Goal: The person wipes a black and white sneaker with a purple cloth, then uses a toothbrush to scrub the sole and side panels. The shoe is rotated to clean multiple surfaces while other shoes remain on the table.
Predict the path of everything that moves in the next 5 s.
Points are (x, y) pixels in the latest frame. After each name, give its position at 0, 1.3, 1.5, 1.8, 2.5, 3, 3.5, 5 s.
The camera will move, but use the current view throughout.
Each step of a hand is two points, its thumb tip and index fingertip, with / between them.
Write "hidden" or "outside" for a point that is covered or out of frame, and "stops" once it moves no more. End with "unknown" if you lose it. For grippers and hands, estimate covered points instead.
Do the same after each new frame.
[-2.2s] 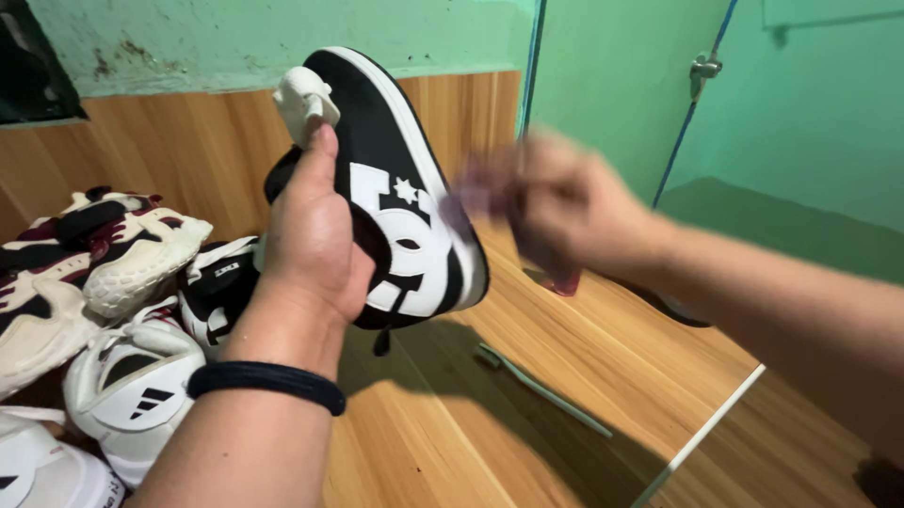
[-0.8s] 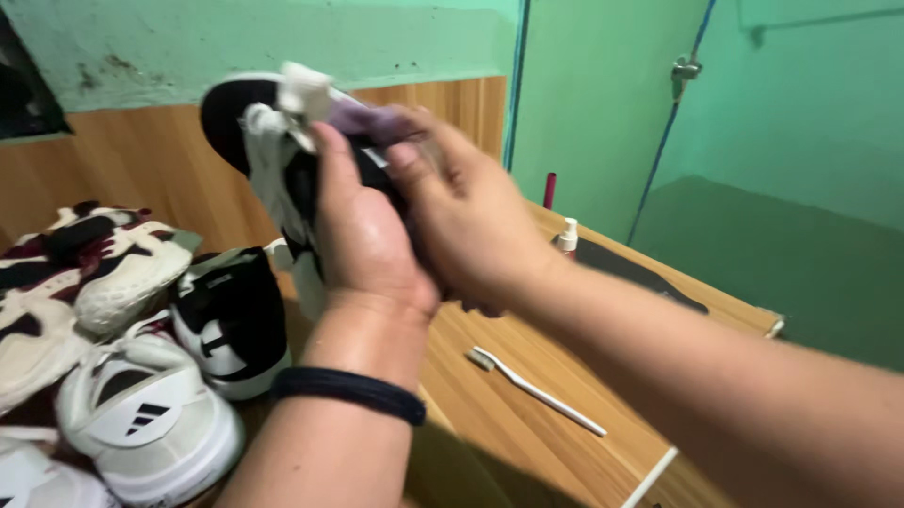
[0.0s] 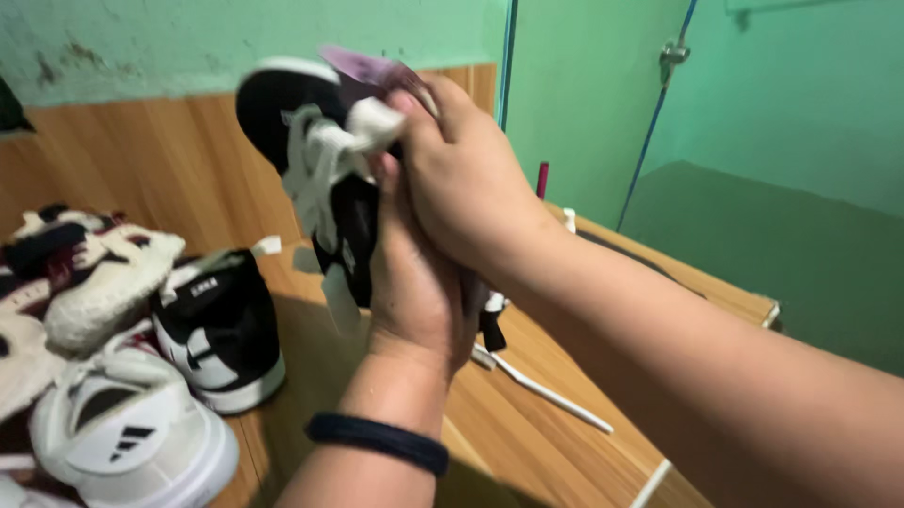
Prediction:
black and white DC sneaker: (343, 190) (439, 117) (445, 152) (484, 127) (509, 61) (479, 95) (484, 116) (451, 125)
purple cloth: (374, 73) (459, 205) (528, 237) (525, 220) (560, 155) (542, 144) (538, 170) (557, 166)
left hand: (391, 159)/(450, 123) (384, 107)/(481, 112) (388, 102)/(470, 89) (450, 87)/(517, 82) (500, 68)/(550, 51) (497, 85)/(546, 65) (465, 78)/(517, 65) (381, 66)/(420, 36)
right hand: (434, 111)/(426, 101) (497, 240)/(471, 173) (559, 239)/(526, 172) (576, 245)/(541, 186) (591, 182)/(570, 125) (541, 104)/(518, 58) (548, 151)/(538, 132) (564, 161)/(555, 117)

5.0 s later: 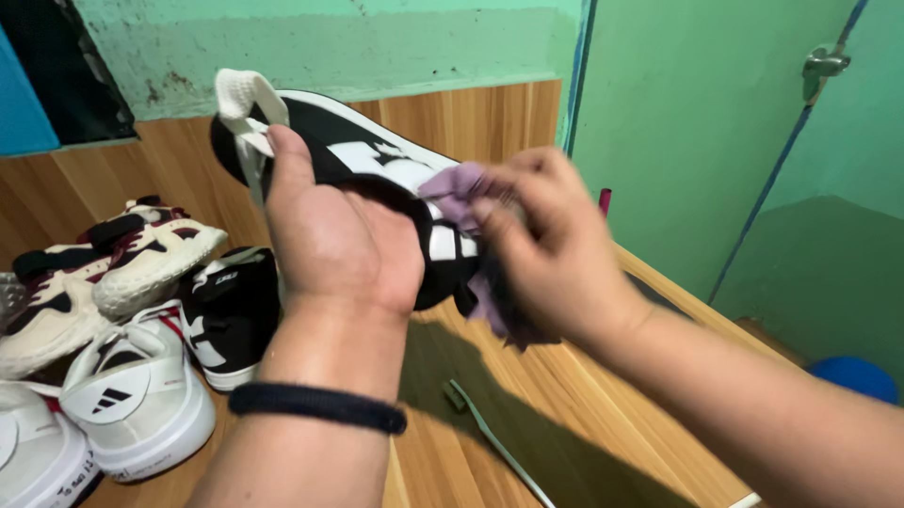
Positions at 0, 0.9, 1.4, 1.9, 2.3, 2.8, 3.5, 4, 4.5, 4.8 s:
black and white DC sneaker: (364, 169) (429, 175) (480, 209) (395, 194) (430, 203) (485, 231) (478, 242) (445, 230) (492, 270) (446, 207)
purple cloth: (466, 219) (482, 160) (518, 131) (514, 346) (470, 188) (467, 55) (470, 74) (504, 237) (499, 111) (548, 83)
left hand: (266, 119)/(335, 84) (383, 100)/(458, 96) (451, 149)/(493, 152) (362, 153)/(403, 136) (424, 141)/(478, 129) (494, 153)/(513, 158) (470, 173)/(495, 167) (416, 156)/(451, 146) (517, 213)/(522, 219) (499, 210)/(503, 252)
right hand: (478, 213)/(463, 167) (500, 173)/(486, 144) (490, 48)/(480, 28) (510, 304)/(482, 303) (478, 240)/(486, 147) (484, 54)/(481, 51) (493, 87)/(488, 63) (503, 235)/(512, 194) (474, 92)/(475, 86) (514, 84)/(535, 61)

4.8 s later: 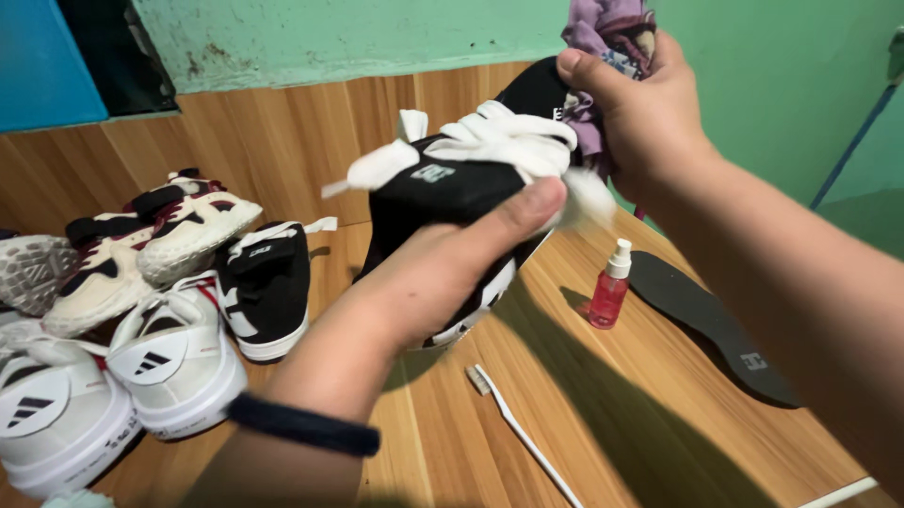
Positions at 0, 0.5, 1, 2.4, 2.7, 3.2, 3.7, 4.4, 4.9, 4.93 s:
black and white DC sneaker: (480, 190) (489, 179) (482, 207) (392, 204) (433, 204) (320, 187) (327, 186) (272, 207) (319, 165) (336, 182)
purple cloth: (605, 56) (649, 49) (533, 75) (535, 247) (513, 58) (561, 170) (563, 118) (346, 201) (338, 94) (289, 99)
left hand: (537, 199)/(538, 243) (356, 87)/(479, 97) (341, 93)/(489, 98) (189, 115)/(370, 87) (232, 106)/(416, 79) (479, 202)/(501, 225) (518, 240)/(514, 270) (537, 262)/(548, 217) (494, 246)/(497, 256) (496, 256)/(500, 265)
right hand: (566, 57)/(592, 31) (609, 48)/(646, 17) (557, 97)/(564, 71) (557, 255)/(536, 238) (537, 86)/(523, 54) (565, 81)/(527, 60) (557, 96)/(526, 59) (454, 254)/(370, 178) (410, 116)/(350, 67) (363, 112)/(307, 63)

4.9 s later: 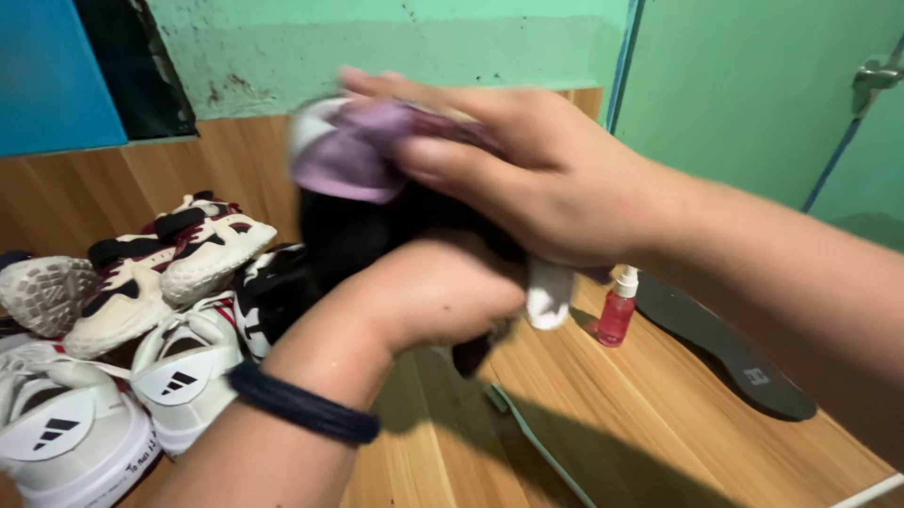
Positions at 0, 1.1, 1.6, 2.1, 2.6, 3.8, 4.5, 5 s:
black and white DC sneaker: (381, 219) (336, 236) (356, 263) (419, 241) (412, 235) (575, 219) (579, 272) (478, 233)
purple cloth: (374, 148) (357, 144) (355, 171) (580, 155) (560, 143) (612, 64) (533, 90) (575, 343)
left hand: (531, 289)/(531, 298) (501, 259)/(499, 249) (512, 274)/(511, 272) (517, 283)/(512, 329) (522, 248)/(528, 282) (652, 331)/(636, 246) (557, 167)/(593, 139) (460, 167)/(474, 147)
right hand: (441, 161)/(387, 118) (413, 160)/(399, 168) (406, 214)/(388, 222) (553, 134)/(551, 137) (546, 97)/(535, 124) (631, 13)/(612, 52) (541, 104)/(532, 128) (594, 386)/(580, 366)

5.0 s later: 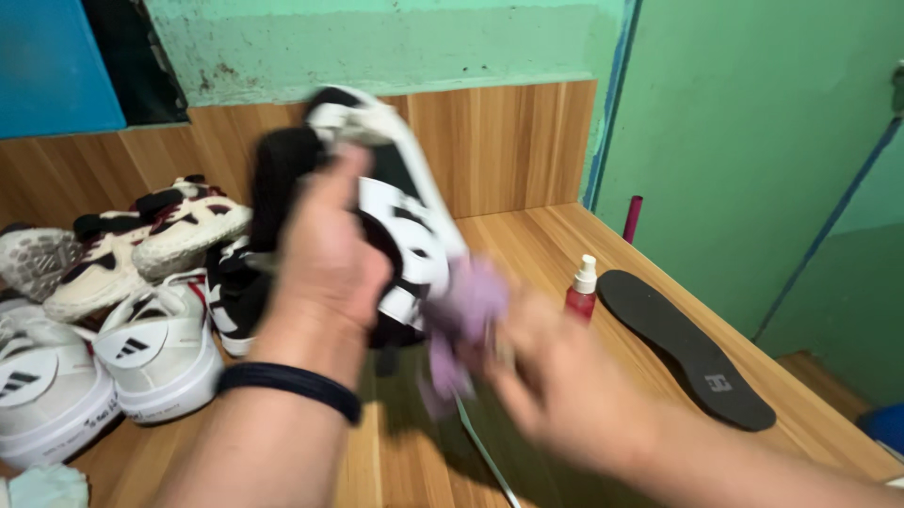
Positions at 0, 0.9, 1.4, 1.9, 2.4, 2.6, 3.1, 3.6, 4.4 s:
black and white DC sneaker: (381, 212) (353, 196) (448, 289) (325, 229) (346, 256) (341, 262) (372, 246) (374, 230) (427, 175)
purple cloth: (463, 317) (389, 226) (423, 237) (395, 151) (497, 203) (446, 173) (513, 210) (485, 173) (501, 152)
left hand: (355, 146)/(375, 126) (333, 164)/(383, 166) (376, 178)/(416, 181) (403, 163)/(431, 142) (430, 194)/(469, 186) (411, 202)/(459, 187) (500, 181)/(503, 204) (453, 154)/(482, 163) (353, 110)/(412, 103)
right hand: (479, 358)/(467, 339) (432, 268)/(419, 233) (460, 248)/(450, 183) (422, 186)/(424, 156) (498, 150)/(488, 188) (457, 179)/(468, 179) (503, 158)/(453, 169) (486, 146)/(446, 152) (464, 127)/(427, 139)

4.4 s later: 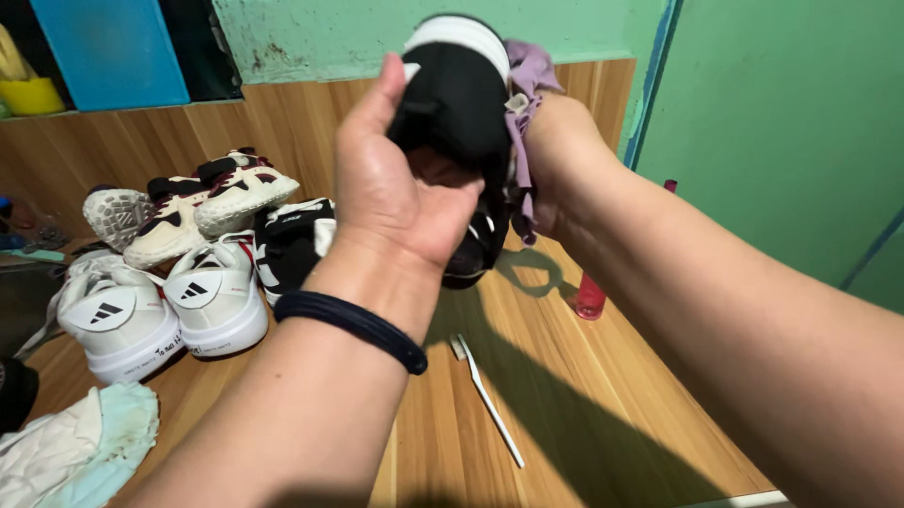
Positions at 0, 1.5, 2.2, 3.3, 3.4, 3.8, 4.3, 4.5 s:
black and white DC sneaker: (452, 127) (313, 162) (379, 205) (363, 172) (360, 170) (380, 254) (349, 228) (363, 231)
purple cloth: (525, 113) (383, 69) (492, 116) (504, 184) (507, 126) (382, 44) (409, 58) (400, 88)
left hand: (389, 62)/(443, 60) (404, 134)/(419, 149) (332, 139)/(358, 144) (358, 271)/(354, 205) (330, 297)/(314, 206) (271, 162)/(299, 164) (347, 144)/(358, 109) (359, 135)/(357, 113)
right hand: (492, 87)/(457, 99) (414, 93)/(430, 74) (497, 121)/(495, 139) (483, 165)/(462, 190) (475, 113)/(474, 146) (358, 87)/(387, 67) (381, 13)/(407, 20) (390, 106)/(424, 68)

